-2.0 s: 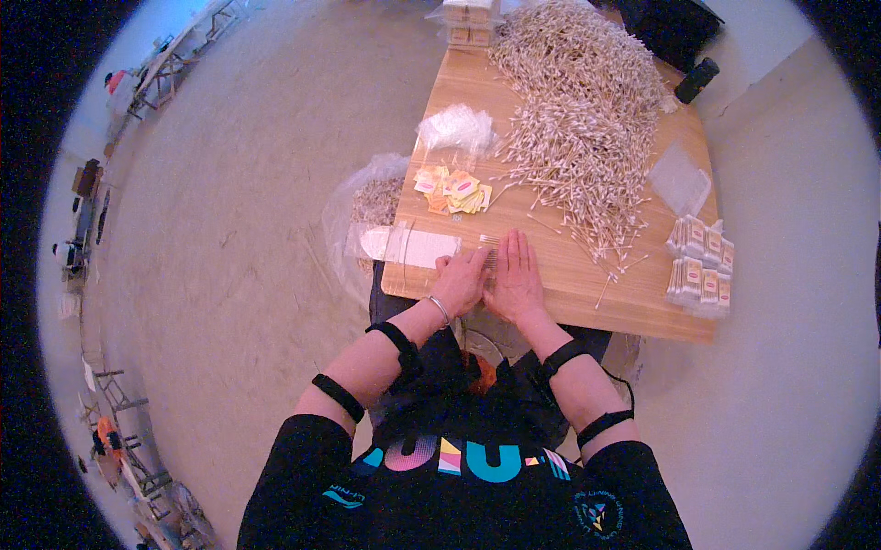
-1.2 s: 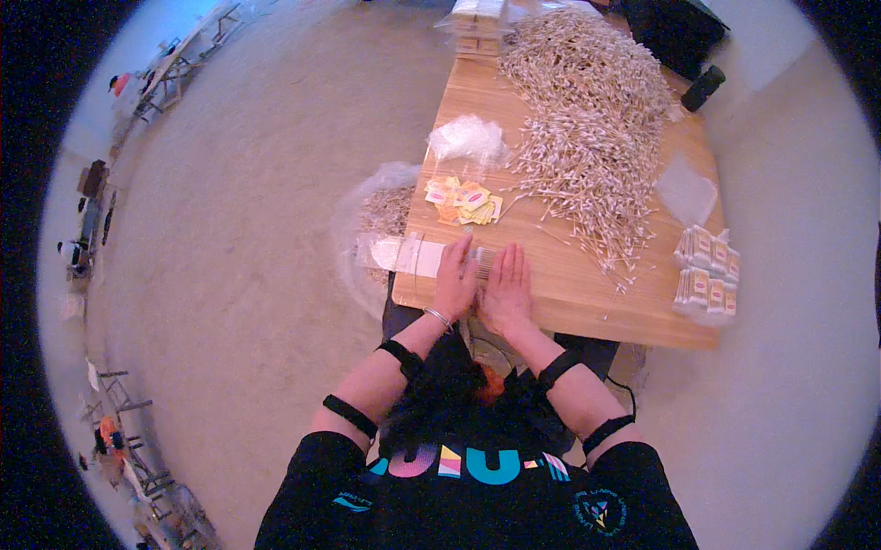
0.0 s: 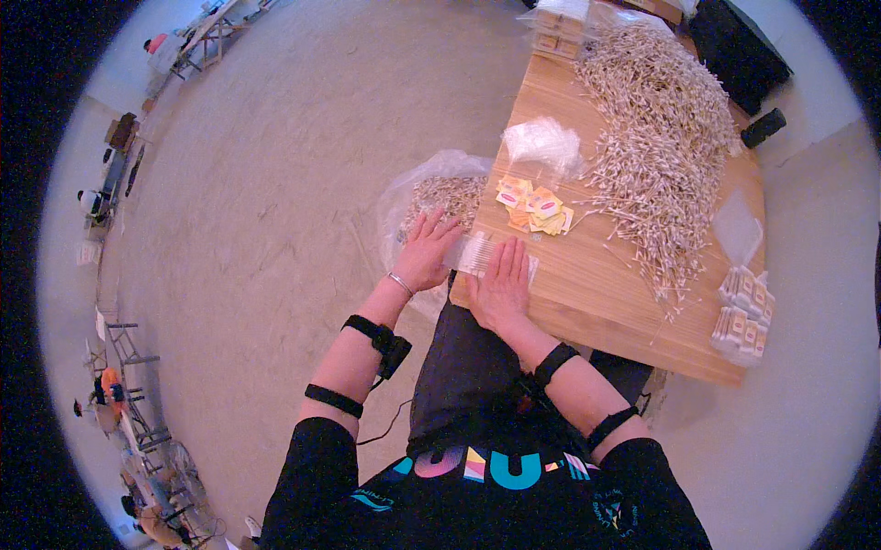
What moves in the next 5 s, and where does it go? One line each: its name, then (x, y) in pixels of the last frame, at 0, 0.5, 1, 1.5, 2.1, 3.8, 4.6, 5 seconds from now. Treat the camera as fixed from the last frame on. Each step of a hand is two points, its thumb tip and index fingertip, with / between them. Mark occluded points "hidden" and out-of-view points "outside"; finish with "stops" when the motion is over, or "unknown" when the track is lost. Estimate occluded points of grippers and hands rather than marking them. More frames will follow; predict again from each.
bunch of cotton swabs: (480, 254) (475, 253) (455, 250) (464, 252) (467, 254) (468, 257) hidden hidden
yellow and pink paper label: hidden hidden hidden hidden (560, 205) (457, 256) (468, 255) (468, 255)
small clear plastic bag: (449, 249) (454, 250) (447, 248) (458, 249) (461, 253) (455, 255) (466, 254) (466, 254)
left hand: (443, 263)/(459, 226) (454, 270)/(464, 231) (439, 237)/(434, 228) (456, 235)/(453, 248) (452, 236)/(446, 249) (460, 238)/(453, 246) (448, 229)/(435, 216) (564, 248)/(574, 224)
right hand: (469, 276)/(504, 242) (458, 277)/(491, 243) (439, 274)/(476, 235) (462, 257)/(490, 225) (560, 209)/(571, 206) (487, 251)/(493, 253) (616, 263)/(622, 257) (591, 286)/(591, 283)

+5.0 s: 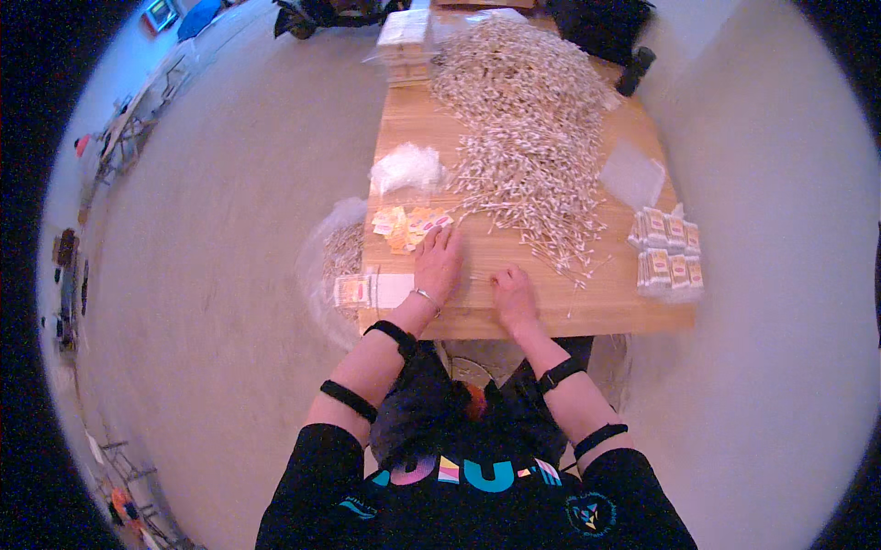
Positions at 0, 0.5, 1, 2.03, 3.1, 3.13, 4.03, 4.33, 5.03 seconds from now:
bunch of cotton swabs: hidden (498, 285) (491, 297) (494, 279) (493, 293) (494, 293) (481, 282) stops
left hand: (455, 256)/(456, 231) (489, 297)/(497, 283) (474, 310)/(486, 296) (475, 287)/(476, 278) (475, 298)/(479, 292) (475, 298)/(480, 292) (459, 285)/(452, 261) (461, 284)/(454, 261) (352, 235)/(339, 220)
right hand: (495, 282)/(495, 280) (515, 288)/(519, 277) (517, 279)/(517, 268) (516, 284)/(514, 276) (525, 273)/(523, 268) (521, 273)/(519, 267) (502, 271)/(505, 267) (495, 275)/(499, 270) (500, 262)/(494, 249)

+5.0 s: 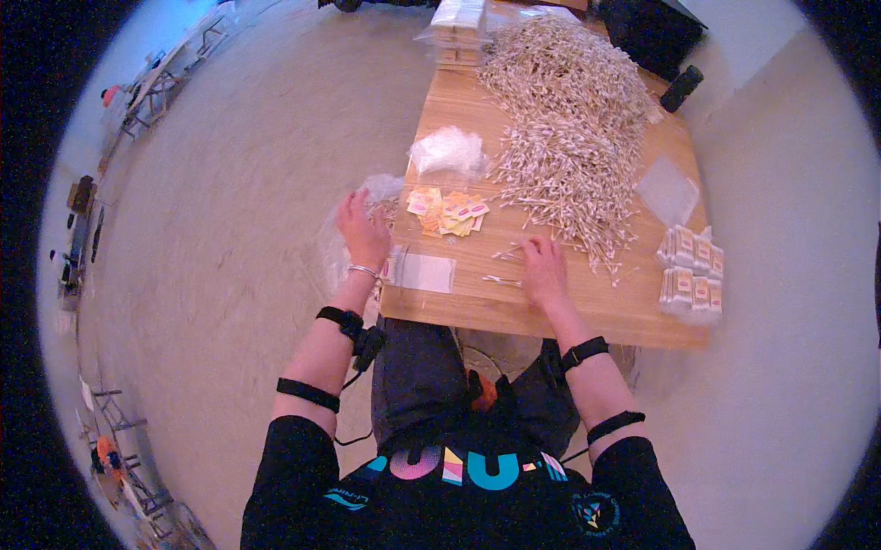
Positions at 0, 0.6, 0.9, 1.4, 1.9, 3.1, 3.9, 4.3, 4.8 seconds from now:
left hand: (385, 211)/(374, 194) (508, 295)/(514, 271) (506, 292)/(513, 279) (509, 292)/(513, 275) (509, 291)/(505, 259) (511, 291)/(508, 262) (511, 290)/(506, 260) (502, 286)/(504, 259) (478, 260)/(479, 242)
right hand: (530, 259)/(526, 244) (594, 268)/(607, 259) (538, 264)/(540, 250) (559, 254)/(559, 241) (537, 262)/(538, 251) (568, 263)/(569, 260) (569, 261)/(570, 253) (530, 271)/(531, 254) (490, 291)/(515, 254)

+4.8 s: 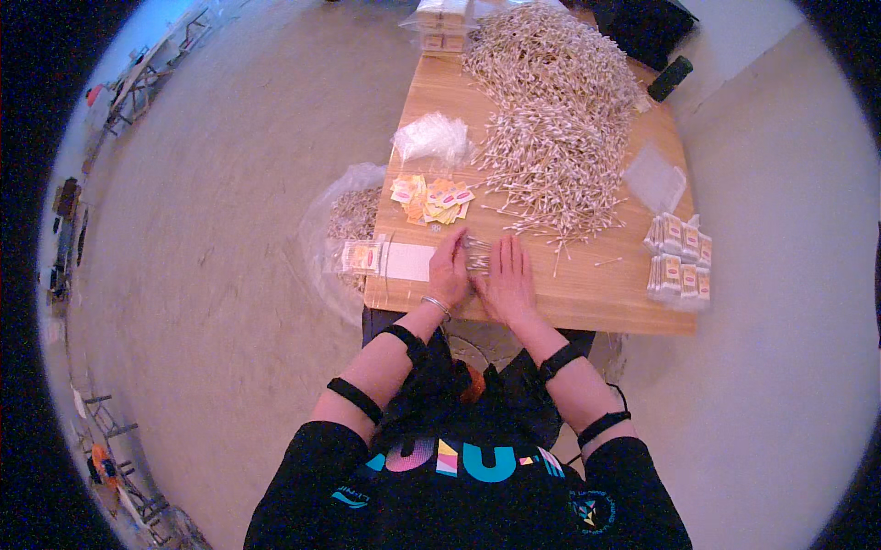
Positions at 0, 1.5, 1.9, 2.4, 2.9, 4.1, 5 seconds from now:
left hand: (463, 248)/(464, 230) (460, 250)/(457, 229) (450, 245)/(451, 228) (452, 243)/(455, 228) (443, 239)/(449, 225) (447, 240)/(451, 228) (471, 306)/(468, 275)
right hand: (475, 279)/(500, 242) (490, 260)/(513, 232) (484, 268)/(486, 242) (479, 267)/(490, 236) (493, 270)/(510, 235) unknown

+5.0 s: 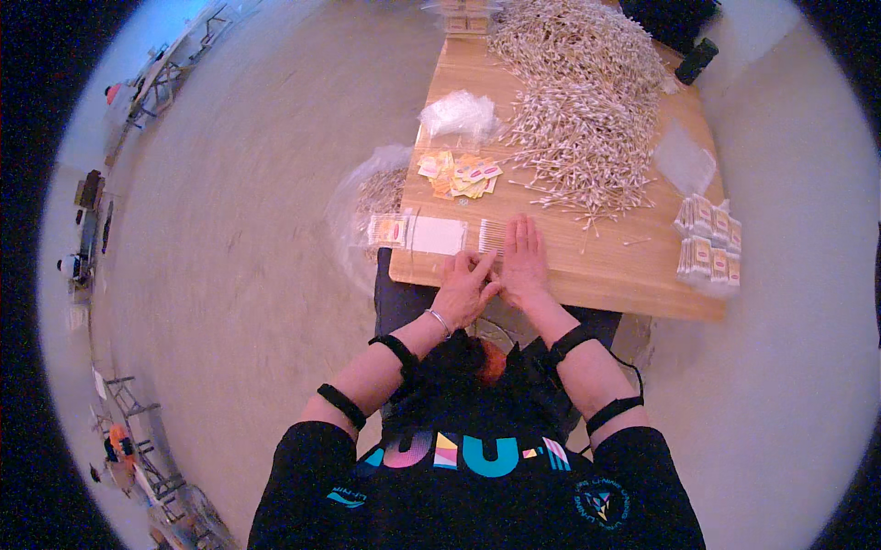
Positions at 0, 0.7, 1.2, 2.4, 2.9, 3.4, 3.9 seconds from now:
left hand: (495, 283)/(493, 252) (503, 285)/(494, 249) (505, 282)/(492, 245) (506, 268)/(489, 232) (500, 259)/(488, 228) (492, 254)/(488, 228) (484, 222)/(483, 211)

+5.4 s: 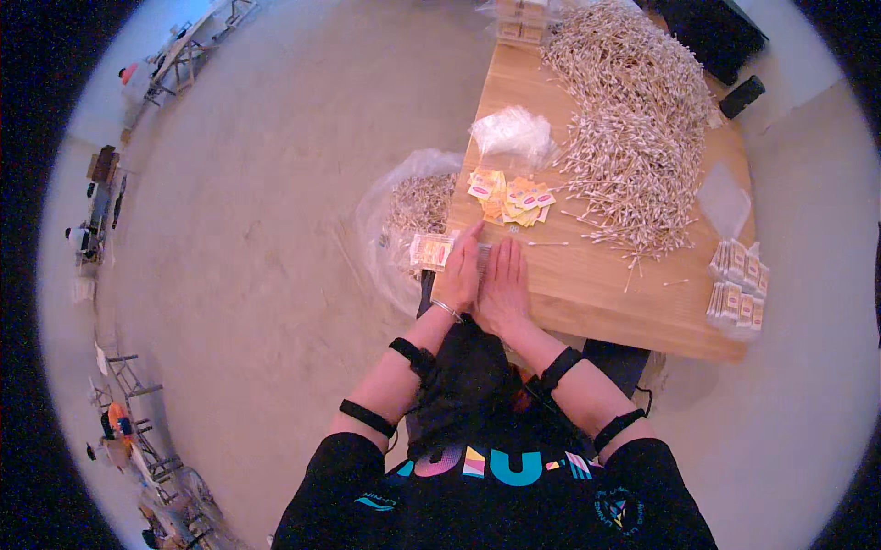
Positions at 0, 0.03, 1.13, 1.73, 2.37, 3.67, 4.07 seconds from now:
bunch of cotton swabs: (485, 261) (484, 261) (466, 254) (462, 252) (452, 250) hidden hidden
left hand: (470, 237)/(478, 224) (470, 236)/(477, 223) (424, 232)/(415, 216) (428, 225)/(429, 239) (428, 226)/(430, 236) (429, 229)/(444, 226) (418, 228)/(410, 213)
right hand: (477, 281)/(498, 244) (476, 280)/(497, 243) (459, 278)/(488, 236) (448, 275)/(477, 232) (444, 279)/(471, 234) (438, 242)/(458, 209) (557, 237)/(561, 210)

